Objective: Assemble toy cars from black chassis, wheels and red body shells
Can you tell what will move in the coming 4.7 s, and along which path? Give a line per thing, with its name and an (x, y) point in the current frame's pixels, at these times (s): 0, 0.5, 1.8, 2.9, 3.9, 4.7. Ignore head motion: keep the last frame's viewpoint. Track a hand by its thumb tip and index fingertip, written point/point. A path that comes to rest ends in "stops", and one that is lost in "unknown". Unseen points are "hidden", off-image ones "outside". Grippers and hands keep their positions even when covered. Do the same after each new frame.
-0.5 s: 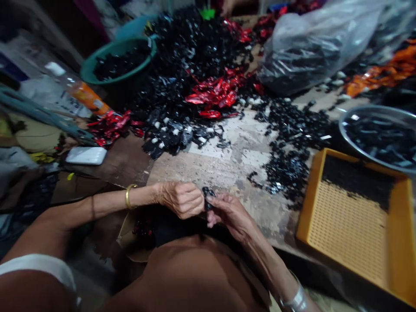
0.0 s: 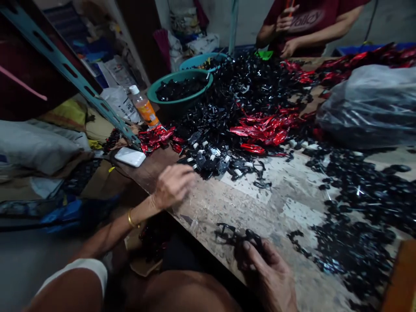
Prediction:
black toy car chassis: (240, 237) hidden (246, 220) (248, 218) (245, 215) (241, 215)
red toy car body shell: (176, 148) (179, 151) (220, 203) (226, 205) (224, 206) (221, 208)
left hand: (191, 184)/(197, 177) (175, 152)/(178, 152) (218, 203)/(219, 188) (224, 206)/(223, 185) (234, 209)/(222, 189) (230, 210)/(216, 195)

